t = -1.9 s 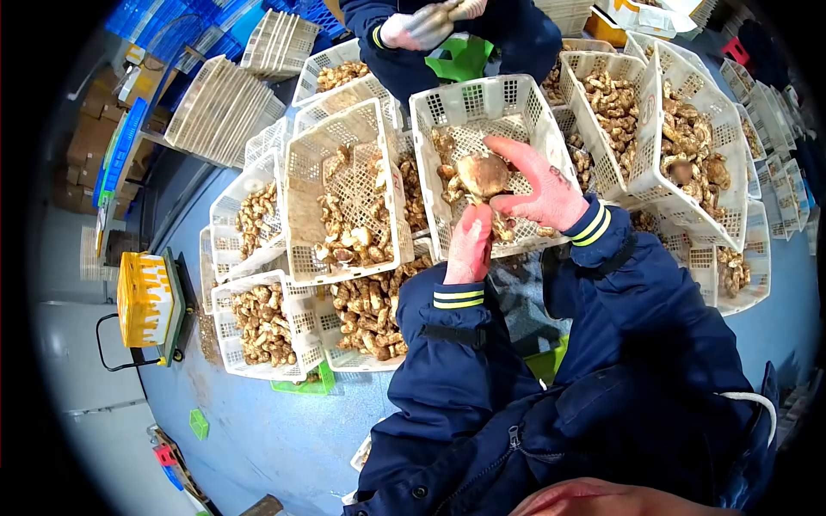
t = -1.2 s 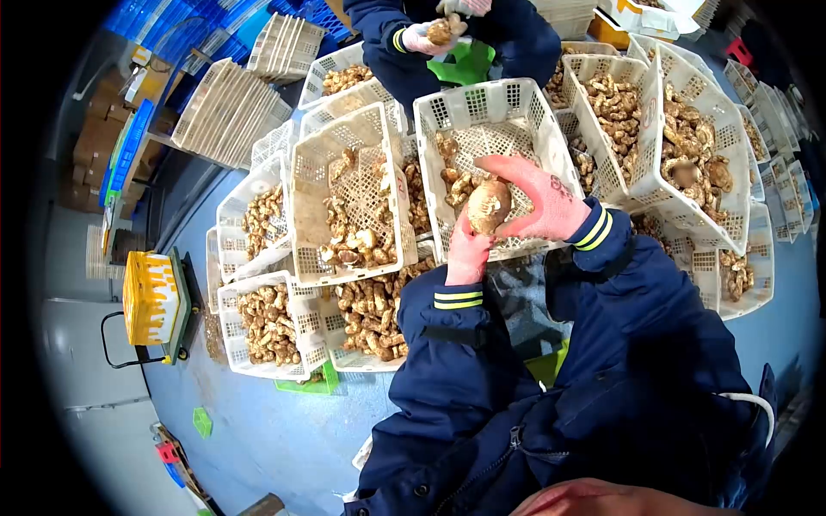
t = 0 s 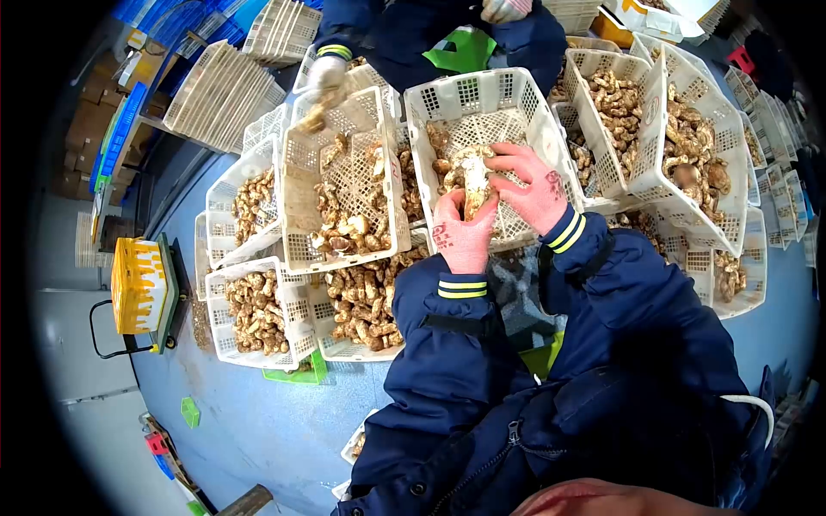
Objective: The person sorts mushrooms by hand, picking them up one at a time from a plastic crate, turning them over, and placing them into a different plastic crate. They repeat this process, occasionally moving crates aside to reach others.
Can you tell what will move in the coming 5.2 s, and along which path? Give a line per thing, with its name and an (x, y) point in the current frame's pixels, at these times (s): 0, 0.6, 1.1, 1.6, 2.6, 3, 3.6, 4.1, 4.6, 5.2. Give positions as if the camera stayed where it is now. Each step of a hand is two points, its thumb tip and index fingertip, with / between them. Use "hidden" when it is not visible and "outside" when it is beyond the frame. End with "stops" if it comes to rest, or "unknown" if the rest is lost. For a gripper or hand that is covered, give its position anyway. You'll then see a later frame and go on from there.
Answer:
large mushroom with broad brown cap: (474, 179) (477, 178) (468, 179) (477, 182) (478, 184) (469, 184) (477, 188) (467, 179) (451, 184) (563, 150)
left hand: (495, 197)/(465, 193) (497, 198)/(470, 192) (483, 199)/(460, 192) (493, 201)/(469, 194) (495, 201)/(473, 199) (487, 197)/(464, 196) (488, 208)/(468, 200) (467, 185)/(463, 188) (436, 192)/(467, 192) (484, 193)/(501, 186)
right hand: (496, 179)/(493, 161) (505, 173)/(502, 162) (493, 189)/(491, 168) (497, 179)/(497, 167) (497, 191)/(498, 183) (501, 176)/(498, 166) (496, 198)/(500, 189) (514, 179)/(521, 181) (502, 213)/(493, 207) (600, 190)/(593, 178)

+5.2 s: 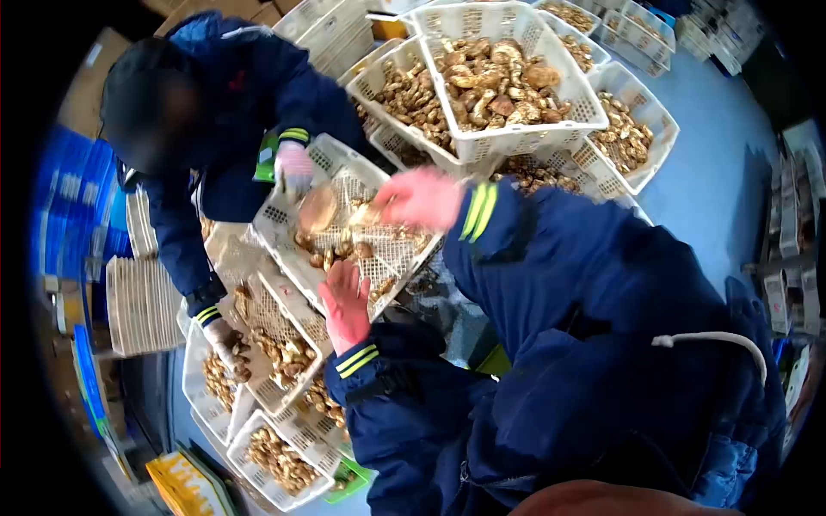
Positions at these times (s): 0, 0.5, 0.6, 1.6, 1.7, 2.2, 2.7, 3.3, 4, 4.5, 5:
large mushroom with broad brown cap: (336, 210) (530, 85) hidden hidden hidden hidden hidden hidden hidden hidden hidden
pale-stemmed mushroom: hidden (407, 233) (407, 233) (407, 233) (407, 233) (392, 237) (295, 301) (275, 329) hidden hidden hidden
left hand: (319, 282)/(338, 259) (278, 330)/(284, 309) (278, 330)/(283, 309) (285, 315)/(296, 297) (284, 317)/(295, 299) (284, 311)/(296, 294) (303, 297)/(311, 276) (276, 329)/(286, 311) (235, 373)/(246, 348) (269, 322)/(286, 298) (312, 292)/(322, 276)
right hand: (386, 214)/(382, 205) (542, 84)/(553, 72) (484, 86)/(489, 66) (369, 214)/(362, 211) (378, 220)/(371, 213) (374, 227)/(369, 216) (314, 300)/(306, 277) (345, 217)/(345, 218) (399, 231)/(399, 228) (367, 219)/(365, 215) (382, 242)/(377, 231)

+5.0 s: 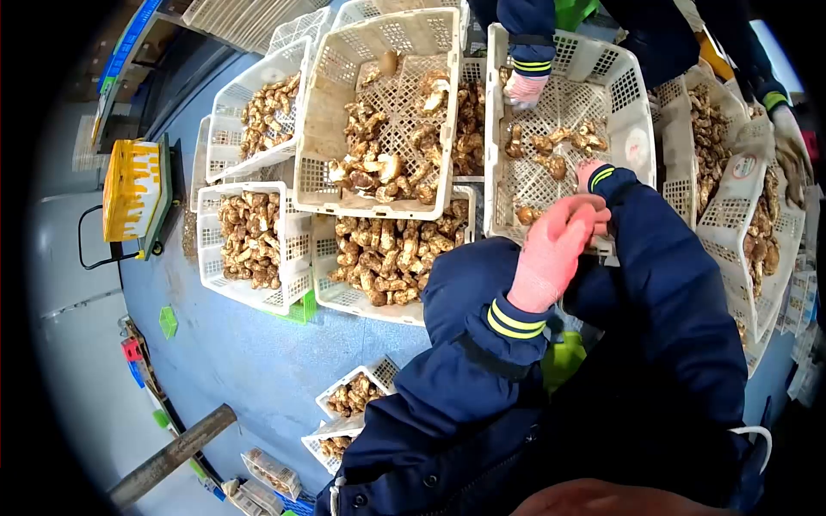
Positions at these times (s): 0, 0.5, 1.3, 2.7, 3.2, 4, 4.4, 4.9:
mushroom with round tan cap: hidden hidden (577, 147) (545, 193) (533, 191) (775, 256) hidden hidden
mushroom with flat brown cap: hidden hidden hidden hidden hidden (602, 189) (561, 155) (596, 157)
left hand: (586, 208)/(601, 201) (590, 205)/(602, 200) (495, 187)/(509, 170) (554, 191)/(569, 192) (548, 186)/(563, 184) (444, 192)/(475, 162) (453, 192)/(489, 171) (546, 186)/(545, 174)
right hand: (577, 185)/(581, 171) (577, 181)/(579, 178) (572, 140)/(575, 128) (595, 244)/(586, 222) (615, 220)/(605, 191) (774, 254)/(780, 248) (556, 156)/(572, 139) (591, 162)/(572, 118)

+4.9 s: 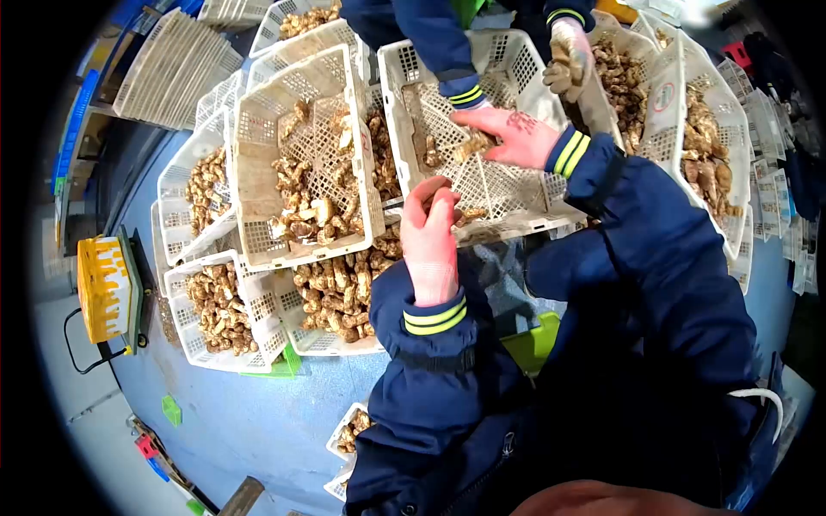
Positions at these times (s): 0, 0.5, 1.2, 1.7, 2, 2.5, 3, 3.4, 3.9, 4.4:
mushroom with flat brown cap: (472, 144) (484, 195) (629, 151) hidden hidden hidden hidden hidden hidden hidden
brown-capped mushroom with tapered stem: (470, 215) (470, 215) (470, 215) (470, 215) (461, 215) (463, 149) (477, 179) (483, 177) (510, 185) (495, 177)
left hand: (440, 187)/(440, 177) (474, 197)/(485, 196) (472, 181)/(481, 165) (360, 211)/(379, 181) (339, 220)/(358, 190) (421, 195)/(423, 177) (487, 194)/(493, 186) (496, 195)/(495, 195) (499, 194)/(527, 195) (497, 197)/(507, 196)
right hand: (490, 149)/(457, 115) (546, 179)/(533, 132) (608, 153)/(582, 161) (611, 125)/(593, 113) (466, 210)/(448, 206) (480, 138)/(454, 125) (515, 165)/(477, 141) (528, 146)/(495, 130) (535, 150)/(497, 142) (524, 142)/(492, 138)

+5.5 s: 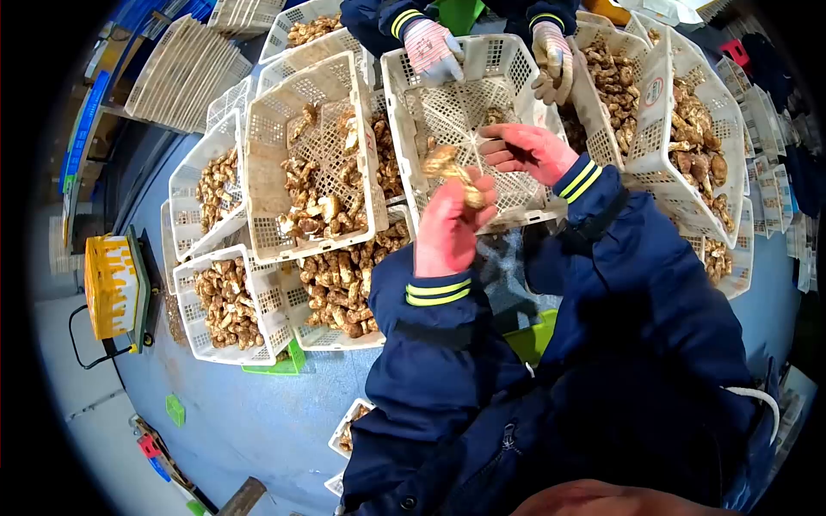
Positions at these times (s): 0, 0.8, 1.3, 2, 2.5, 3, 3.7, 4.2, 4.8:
left hand: (442, 177)/(465, 169) (304, 218)/(326, 204) (339, 205)/(383, 171) (429, 184)/(461, 172) (459, 188)/(481, 181) (473, 190)/(483, 181) (475, 217)/(477, 205) (471, 205)/(509, 204) (486, 225)/(513, 219)
right hand: (510, 126)/(486, 131) (445, 151)/(437, 141) (637, 171)/(625, 148) (504, 187)/(480, 170) (485, 182)/(472, 179) (494, 178)/(479, 173) (487, 187)/(481, 175) (524, 201)/(521, 208) (533, 223)/(518, 233)

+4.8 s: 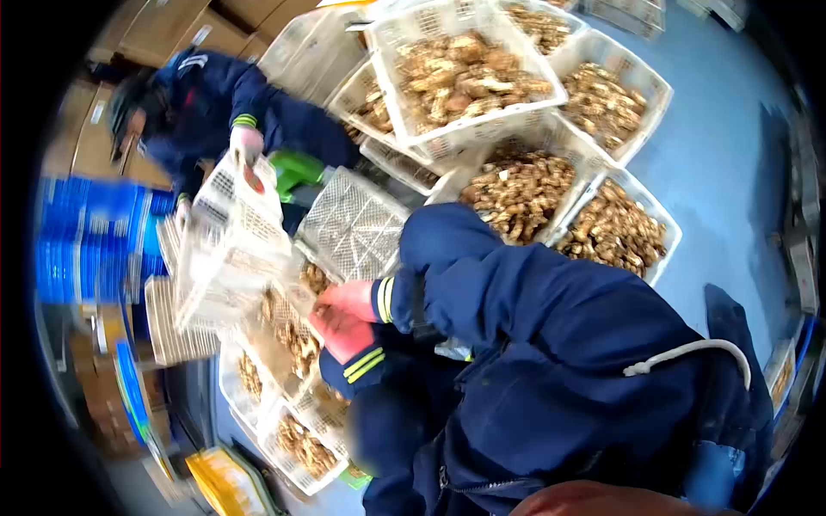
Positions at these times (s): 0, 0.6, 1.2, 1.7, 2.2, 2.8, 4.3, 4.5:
white plastic crate of mushrooms: (490, 511) (490, 511) (490, 511) (490, 511) (490, 511) (490, 511) (505, 502) (519, 494)
left hand: (317, 313)/(330, 297) (310, 289)/(317, 273) (339, 285)/(355, 283) (254, 240)/(280, 243) (266, 237)/(282, 244) (368, 145)/(374, 170) (444, 513)/(452, 506) (476, 514)/(485, 509)
right hand: (320, 298)/(317, 309) (316, 282)/(313, 286) (337, 280)/(337, 285) (375, 103)/(378, 120) (545, 298)/(540, 287) (565, 448)/(558, 435) (344, 233)/(350, 241) (308, 299)/(319, 305)

